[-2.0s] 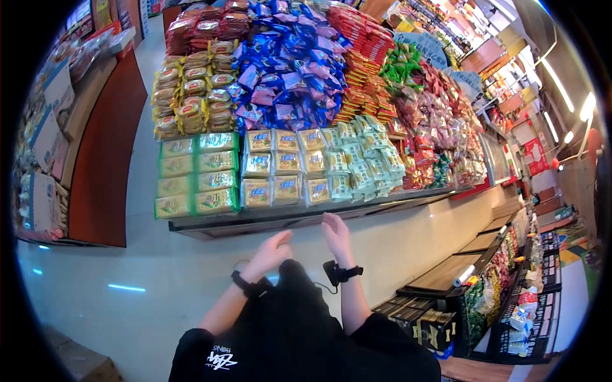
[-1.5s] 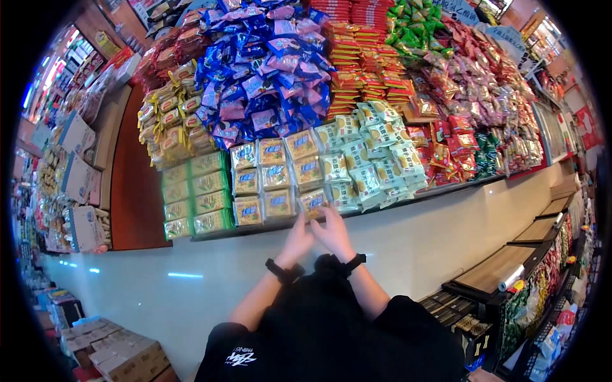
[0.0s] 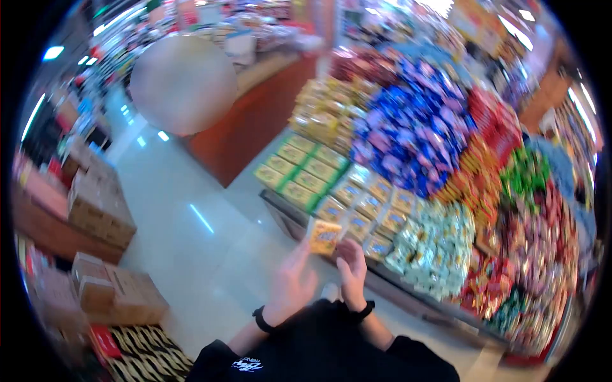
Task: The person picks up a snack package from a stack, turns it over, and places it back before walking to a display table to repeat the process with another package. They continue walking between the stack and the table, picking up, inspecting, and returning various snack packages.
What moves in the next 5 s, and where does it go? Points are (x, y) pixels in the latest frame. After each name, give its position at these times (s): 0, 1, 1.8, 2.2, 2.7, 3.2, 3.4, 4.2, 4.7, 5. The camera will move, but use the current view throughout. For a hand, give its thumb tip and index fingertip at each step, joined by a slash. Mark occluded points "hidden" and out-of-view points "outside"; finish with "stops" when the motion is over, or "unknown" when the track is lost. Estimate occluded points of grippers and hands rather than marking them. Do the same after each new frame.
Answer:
clear cracker packet with blue label: (324, 237) (131, 355) (108, 367) (103, 379) outside outside outside outside outside hidden
left hand: (310, 269)/(307, 241) (147, 367)/(140, 363) (115, 372)/(113, 373) outside outside outside outside outside (146, 376)/(152, 376) (161, 358)/(167, 358)
right hand: (338, 259)/(344, 238) (136, 346)/(134, 343) (109, 359)/(108, 360) (103, 371)/(103, 373) (111, 381)/outside outside outside (121, 381)/outside (139, 375)/(143, 374) (150, 368)/(154, 367)

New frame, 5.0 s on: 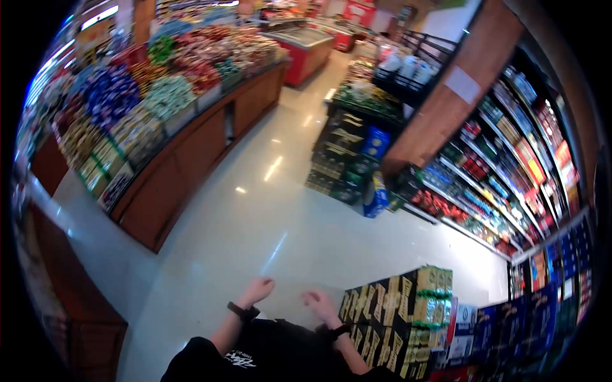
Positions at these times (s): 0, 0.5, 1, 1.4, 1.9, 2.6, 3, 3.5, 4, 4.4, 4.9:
clear cracker packet with blue label: hidden (153, 124) (153, 124) (153, 124) (153, 124) (153, 124) (153, 124) (156, 130) (161, 138) (151, 148) (167, 218)
left hand: (273, 282)/(273, 281) (208, 262)/(211, 263) (159, 211)/(164, 213) (164, 188)/(168, 190) (154, 153)/(156, 153) (157, 138)/(151, 140) (156, 128)/(150, 132) (156, 132)/(150, 136) (163, 142)/(158, 147) (155, 142)/(149, 149) (179, 213)/(176, 223)
right hand: (305, 293)/(302, 293) (252, 251)/(251, 252) (202, 192)/(201, 195) (196, 172)/(194, 173) (177, 135)/(177, 133) (163, 129)/(162, 124) (163, 126)/(161, 121) (165, 130)/(161, 130) (169, 132)/(166, 136) (160, 143)/(155, 148) (173, 203)/(165, 214)

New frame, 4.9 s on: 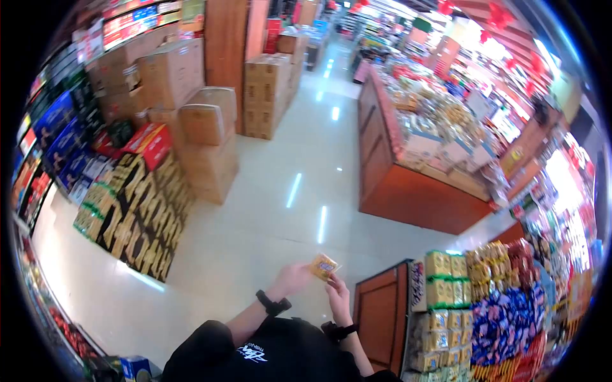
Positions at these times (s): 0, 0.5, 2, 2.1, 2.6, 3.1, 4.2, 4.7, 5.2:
clear cracker packet with blue label: (323, 266) (213, 240) (129, 152) (122, 155) (102, 170) (103, 172) hidden hidden hidden
left hand: (309, 271)/(309, 263) (205, 256)/(202, 249) (126, 163)/(124, 159) (121, 164)/(119, 162) (105, 172)/(100, 175) (105, 167)/(98, 172) (170, 253)/(170, 262) (238, 276)/(238, 281) (277, 314)/(278, 317)
right hand: (327, 285)/(330, 272) (226, 249)/(222, 238) (139, 154)/(136, 149) (132, 156)/(129, 152) (109, 167)/(107, 166) (111, 171)/(109, 171) (151, 229)/(154, 233) (200, 280)/(205, 280) (245, 354)/(249, 352)

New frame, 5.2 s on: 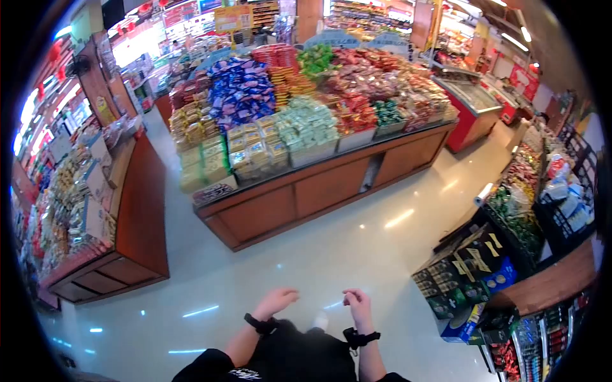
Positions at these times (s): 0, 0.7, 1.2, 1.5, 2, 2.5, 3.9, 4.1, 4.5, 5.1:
clear cracker packet with blue label: (239, 159) (239, 159) (239, 159) (239, 159) (239, 159) (239, 153) (302, 325) (305, 353) outside outside
left hand: (293, 295)/(296, 293) (260, 220)/(264, 220) (239, 195)/(238, 190) (239, 178)/(234, 171) (240, 159)/(232, 152) (233, 151)/(230, 144) (282, 310)/(302, 314) (288, 338)/(307, 346) outside outside
right hand: (348, 292)/(344, 291) (296, 216)/(294, 217) (258, 193)/(256, 193) (251, 169)/(249, 165) (243, 156)/(247, 154) (244, 154)/(247, 150) (293, 340)/(307, 338) (292, 365)/(304, 366) outside outside

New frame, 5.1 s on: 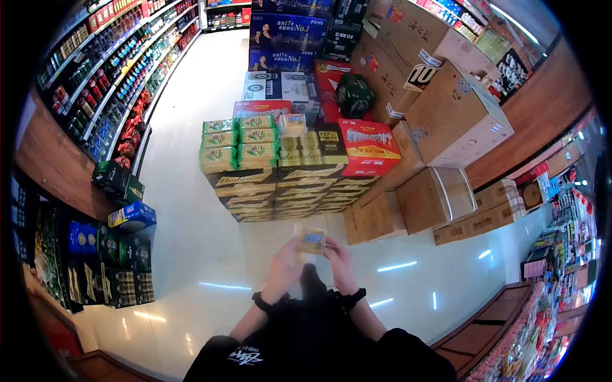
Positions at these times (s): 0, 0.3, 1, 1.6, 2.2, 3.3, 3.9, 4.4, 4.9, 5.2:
clear cracker packet with blue label: (311, 240) (315, 194) (308, 161) (293, 143) stops
left hand: (299, 257)/(299, 237) (308, 212)/(308, 193) (303, 172)/(301, 157) (300, 153)/(290, 140) (318, 177)/(311, 172) (294, 344)/(286, 344) outside outside outside outside
right hand: (326, 248)/(323, 236) (329, 203)/(325, 193) (322, 165)/(318, 159) (304, 147)/(303, 147) (322, 161)/(317, 158) (281, 336)/(278, 339) outside outside outside outside

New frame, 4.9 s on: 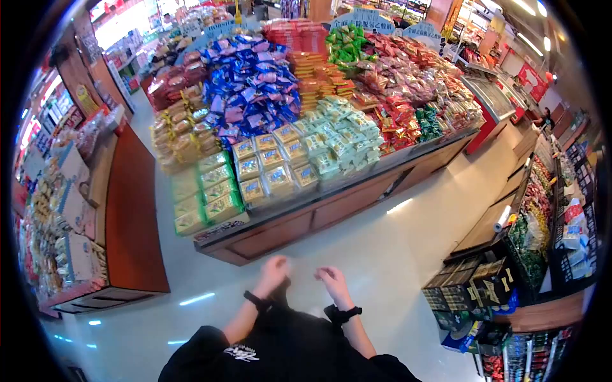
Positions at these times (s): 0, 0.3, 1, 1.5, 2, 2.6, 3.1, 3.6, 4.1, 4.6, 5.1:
clear cracker packet with blue label: (277, 180) (277, 180) (281, 181) (343, 229) (391, 334) outside outside outside outside hidden hidden
left hand: (286, 261)/(286, 253) (272, 206)/(268, 197) (273, 189)/(270, 184) (331, 231)/(336, 219) (386, 325)/(398, 319) outside outside outside outside unknown
right hand: (320, 267)/(317, 265) (304, 222)/(306, 217) (291, 189)/(299, 181) (350, 244)/(354, 237) (384, 348)/(393, 346) outside outside outside outside unknown

